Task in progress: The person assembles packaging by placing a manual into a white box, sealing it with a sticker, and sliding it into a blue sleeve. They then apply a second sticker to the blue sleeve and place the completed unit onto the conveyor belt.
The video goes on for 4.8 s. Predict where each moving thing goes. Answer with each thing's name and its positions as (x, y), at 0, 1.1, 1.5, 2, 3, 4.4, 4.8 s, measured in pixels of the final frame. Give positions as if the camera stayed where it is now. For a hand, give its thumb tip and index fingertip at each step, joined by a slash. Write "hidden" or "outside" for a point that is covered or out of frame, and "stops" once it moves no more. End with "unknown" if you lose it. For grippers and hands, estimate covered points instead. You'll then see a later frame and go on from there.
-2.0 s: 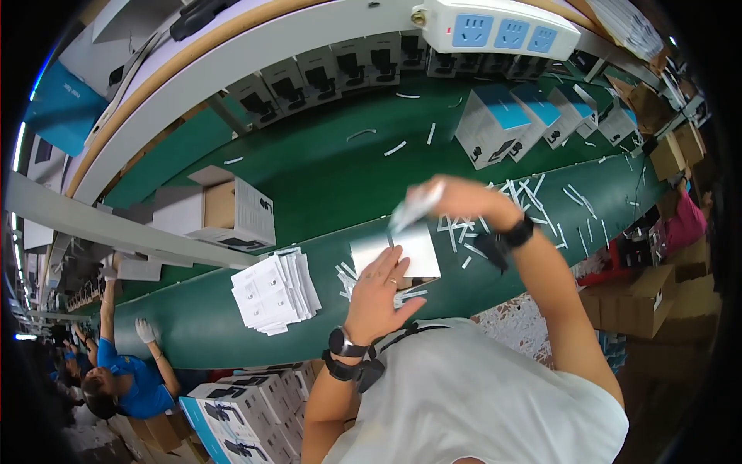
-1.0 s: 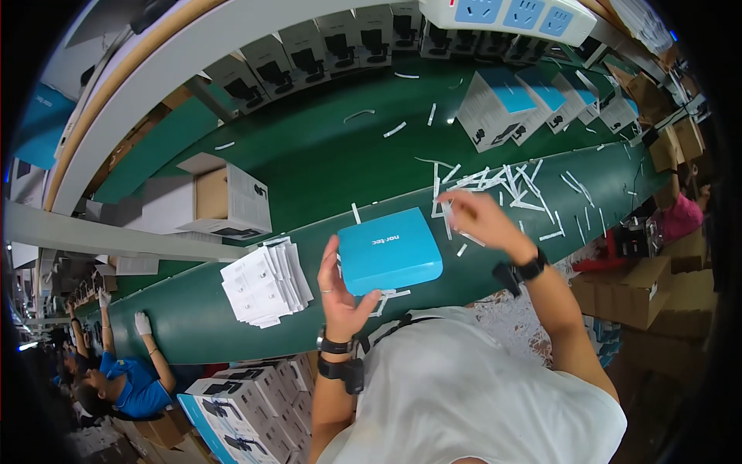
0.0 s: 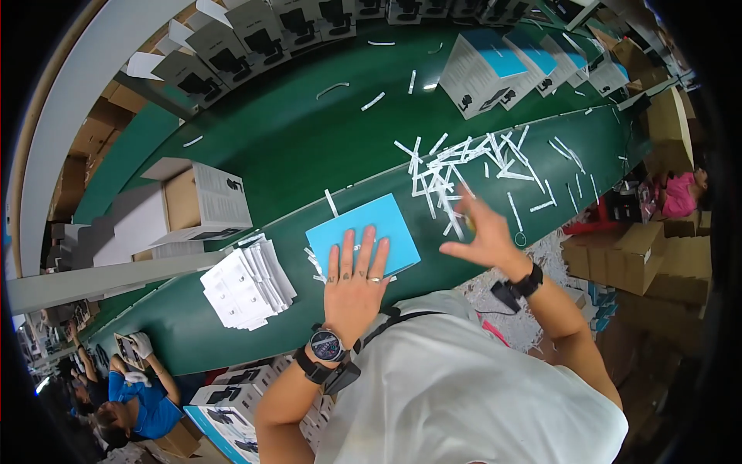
white product box with blue lid: (363, 240) (381, 240) (402, 84) (415, 64) stops
white product box with blue lid: (199, 202) (199, 202) (207, 197) (312, 184) (362, 179) (350, 209) (347, 208)
small yellow tool: hidden hidden hidden hidden hidden (411, 194) (383, 206)
left hand: (384, 279)/(384, 238) (340, 281)/(330, 226) (218, 185)/(194, 169) (319, 222)/(326, 205) (257, 271)/(250, 269) (375, 257)/(364, 222) (375, 256)/(365, 224)
right hand: (445, 244)/(457, 190) (376, 275)/(356, 214) (364, 121)/(392, 76) (424, 181)/(417, 177) (386, 209)/(390, 178) (396, 192)/(403, 188) (362, 209)/(372, 205)

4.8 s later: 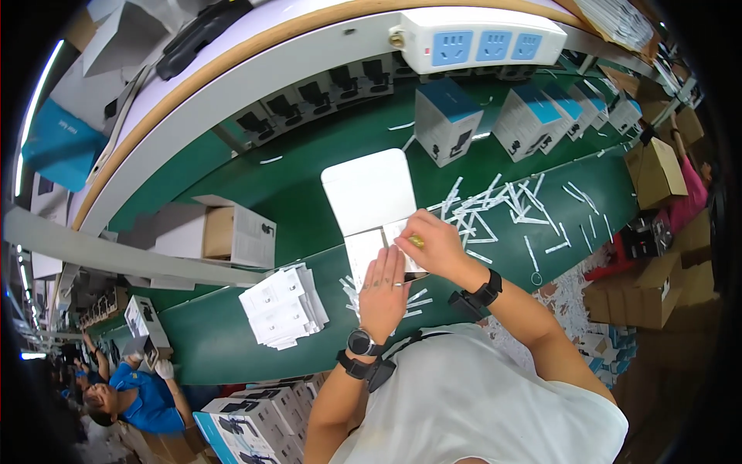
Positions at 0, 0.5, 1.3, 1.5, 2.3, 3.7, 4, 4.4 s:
white product box with blue lid: (383, 247) (372, 254) (364, 271) (361, 273) (372, 270) (366, 267) (350, 271) (345, 263)
small yellow tool: (415, 240) (355, 257) (391, 258) (403, 258) hidden hidden hidden hidden
left hand: (405, 285)/(399, 255) (406, 283)/(400, 265) (410, 273)/(400, 250) (403, 275)/(390, 250) (399, 281)/(371, 244) (381, 288)/(368, 258) (375, 284)/(360, 257) (356, 296)/(339, 284)
right hand: (398, 241)/(406, 239) (343, 262)/(348, 248) (395, 249)/(394, 243) (390, 267)/(395, 257) (402, 251)/(403, 230) (423, 274)/(417, 249) (411, 275)/(403, 253) (380, 289)/(371, 281)

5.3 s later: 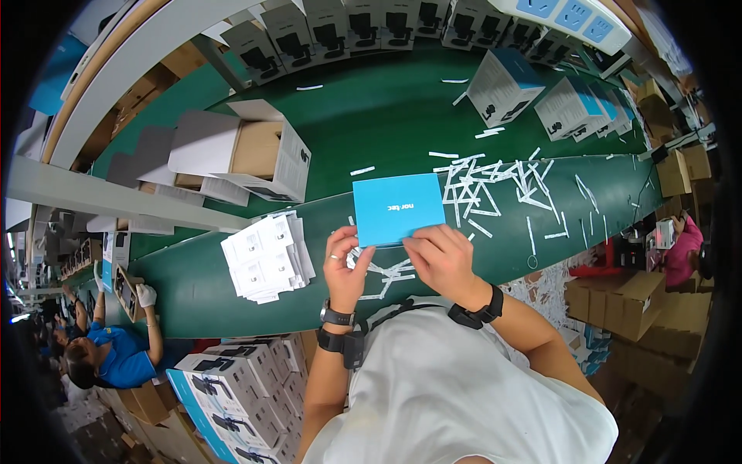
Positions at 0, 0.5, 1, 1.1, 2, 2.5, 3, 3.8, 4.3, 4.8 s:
white product box with blue lid: (399, 210) (394, 212) (391, 212) (391, 213) (413, 203) (416, 203) (432, 209) (421, 206) (416, 198) (483, 97)
white product box with blue lid: (267, 155) (267, 155) (267, 155) (267, 155) (267, 155) (267, 155) (267, 155) (267, 155) (267, 155) (284, 162)
small yellow tool: hidden (399, 255) (398, 261) (402, 273) hidden hidden (431, 219) hidden hidden hidden
left hand: (372, 251)/(361, 242) (371, 251)/(360, 242) (368, 251)/(357, 241) (367, 253)/(356, 241) (385, 254)/(383, 208) (400, 257)/(395, 211) (395, 241)/(394, 199) (361, 242)/(360, 194) (362, 245)/(364, 191) (269, 186)/(268, 170)
right hand: (411, 247)/(410, 244) (389, 257)/(395, 248) (393, 257)/(398, 254) (400, 266)/(405, 263) (468, 229)/(475, 199) (432, 243)/(430, 225) (412, 246)/(409, 195) (406, 243)/(398, 188) (403, 236)/(394, 186) (446, 102)/(461, 87)

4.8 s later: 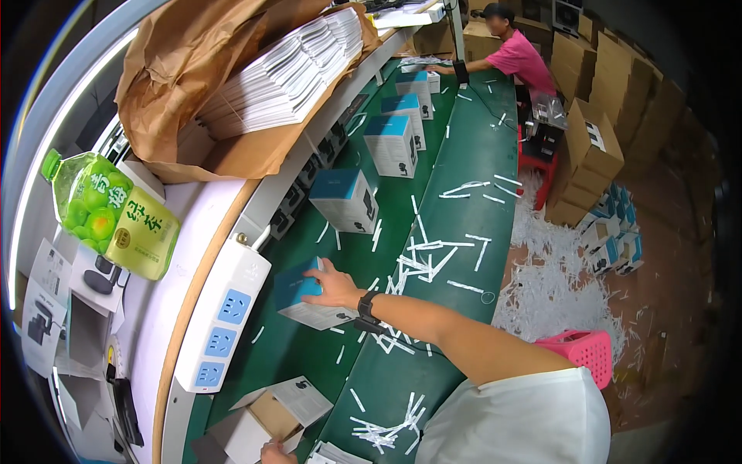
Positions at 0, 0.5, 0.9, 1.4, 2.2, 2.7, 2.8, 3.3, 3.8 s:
white product box with blue lid: (311, 296) (313, 313) stops
white product box with blue lid: (285, 412) (343, 393) (345, 412) (358, 413) (358, 413) (358, 413) (358, 413) (355, 413) (347, 413)
left hand: (286, 445)/(277, 437) (354, 440)/(360, 425) outside outside outside outside/(305, 463) (340, 457)/(318, 453) (368, 442)/(347, 444) (395, 420)/(361, 409)
right hand: (309, 303)/(307, 276) (357, 336)/(353, 309) (347, 390)/(349, 378) (417, 382)/(415, 378) (435, 384)/(433, 387) (424, 377)/(422, 380) (421, 380)/(420, 382) (376, 408)/(361, 386) (378, 395)/(364, 389)

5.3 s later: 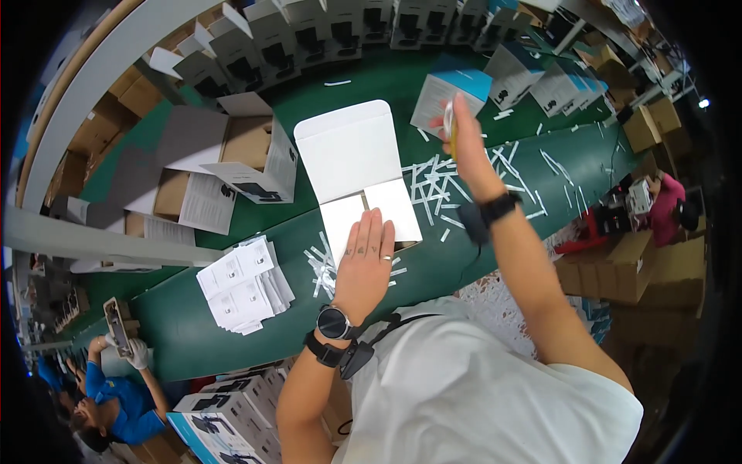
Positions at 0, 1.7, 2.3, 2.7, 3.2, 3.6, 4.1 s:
white product box with blue lid: (370, 220) (364, 221) (366, 224) (377, 222) (365, 215) (394, 86) (398, 82)
white product box with blue lid: (256, 153) (256, 153) (256, 153) (256, 153) (256, 153) (287, 146) (352, 230)
small yellow tool: (453, 139) hidden hidden (407, 232) (402, 225) hidden hidden
left hand: (381, 257)/(386, 224) (348, 269)/(327, 238) (384, 268)/(387, 223) (366, 266)/(353, 207) (335, 265)/(322, 195) (269, 190)/(268, 176) (260, 274)/(237, 264)
right hand: (442, 103)/(421, 109) (400, 253)/(399, 232) (403, 260)/(395, 246) (386, 263)/(375, 203) (385, 252)/(375, 190) (397, 108)/(409, 78) (390, 221)/(397, 211)

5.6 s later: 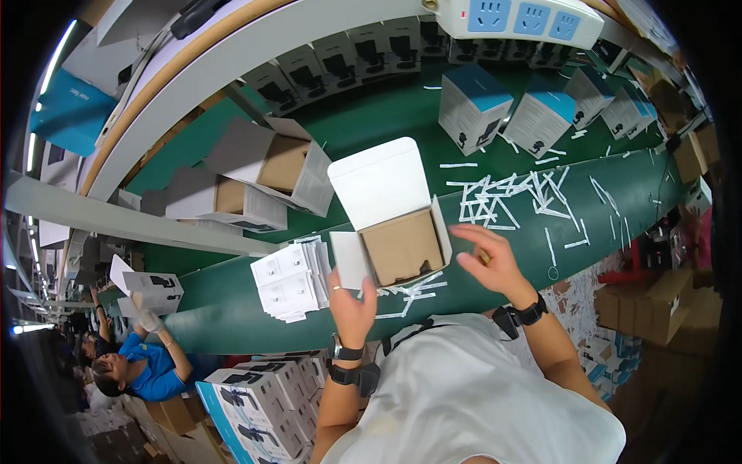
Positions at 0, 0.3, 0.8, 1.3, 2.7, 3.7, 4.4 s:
white product box with blue lid: (401, 246) (400, 241) (395, 243) (389, 247) (378, 259) (363, 266) (359, 262)
left hand: (369, 281)/(347, 264) (420, 285)/(411, 246) (411, 284)/(412, 250) (405, 287)/(402, 275) (379, 297)/(372, 276) (360, 299)/(332, 268) (349, 300)/(346, 281)
right hand: (460, 257)/(454, 238) (440, 266)/(430, 252) (435, 221)/(440, 219) (350, 253)/(356, 242) (435, 203)/(441, 196) (412, 250)/(417, 214) (398, 290)/(385, 276)

